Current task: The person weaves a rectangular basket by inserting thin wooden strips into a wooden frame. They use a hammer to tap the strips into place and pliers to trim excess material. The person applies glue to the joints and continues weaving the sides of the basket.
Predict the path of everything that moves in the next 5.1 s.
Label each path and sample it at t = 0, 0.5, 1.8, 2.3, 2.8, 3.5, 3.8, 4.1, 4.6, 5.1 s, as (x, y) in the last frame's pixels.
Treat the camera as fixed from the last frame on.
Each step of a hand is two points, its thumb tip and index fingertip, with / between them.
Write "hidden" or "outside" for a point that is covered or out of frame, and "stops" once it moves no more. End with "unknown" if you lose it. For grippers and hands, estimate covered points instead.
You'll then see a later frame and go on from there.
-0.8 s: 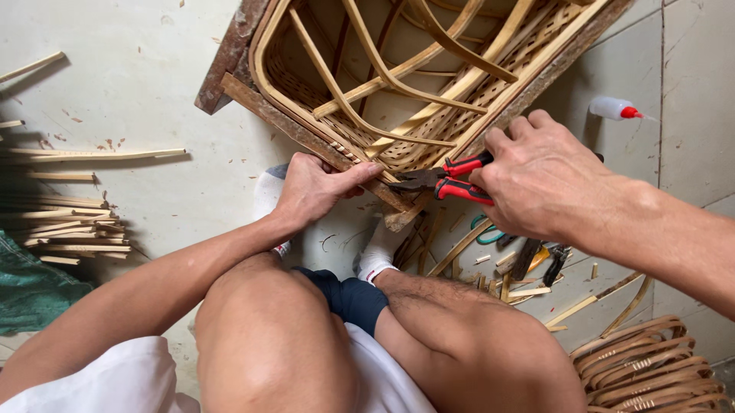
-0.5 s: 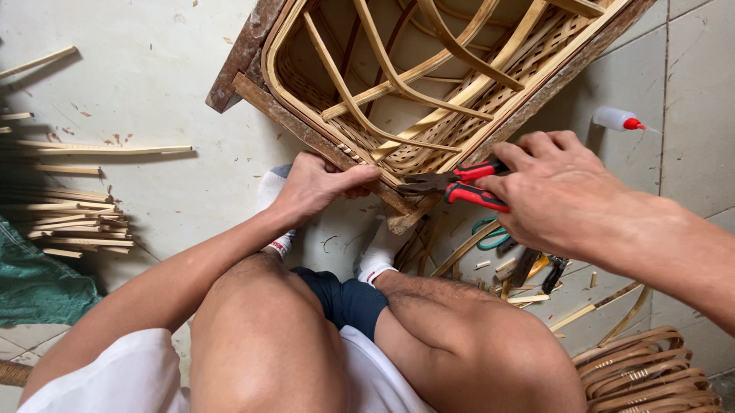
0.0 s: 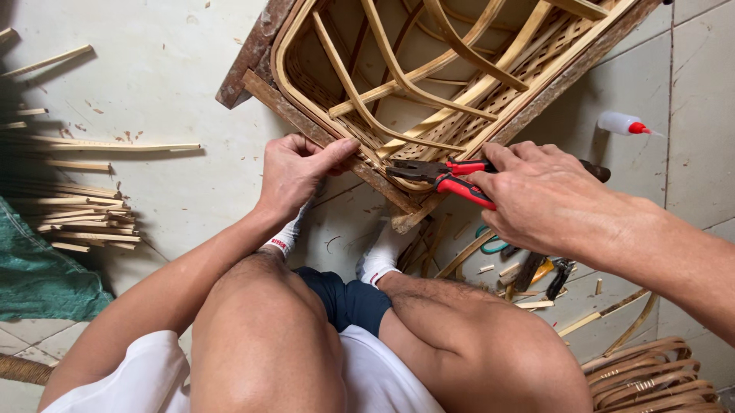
red-handled pliers: (443, 177) (434, 174) (359, 98) (525, 212) (511, 178) (559, 183) (673, 67) (643, 62) (621, 79) (608, 73)
woven basket in wooden frame: (425, 75) (422, 67) (435, 5) (468, 1) outside (437, 31) (442, 19) (443, 24) stops
left hand: (348, 143)/(336, 161) (349, 140)/(341, 157) (313, 123)/(299, 145) (286, 24)/(253, 4) (265, 15)/outside (280, 45)/outside (262, 20)/outside (271, 25)/outside (266, 18)/outside (264, 10)/outside
right hand: (489, 219)/(480, 183) (476, 214)/(496, 187) (415, 145)/(399, 110) (496, 231)/(492, 212) (470, 203)/(468, 185) (521, 201)/(586, 193) (629, 109)/outside (619, 104)/(713, 57) (608, 127)/(694, 78) (592, 125)/(666, 68)

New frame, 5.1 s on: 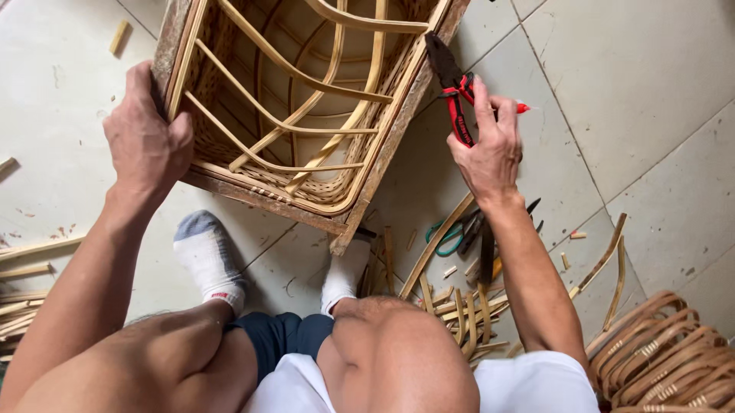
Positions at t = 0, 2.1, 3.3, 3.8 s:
red-handled pliers: (454, 87) (539, 161) (380, 90) (376, 69)
woven basket in wooden frame: (308, 86) (384, 50) (321, 101) (331, 100)
left hand: (165, 110)/(154, 82) outside outside (321, 1)/outside
right hand: (465, 129)/(487, 73) (498, 193)/(542, 168) (390, 138)/(367, 111) (384, 108)/(366, 88)

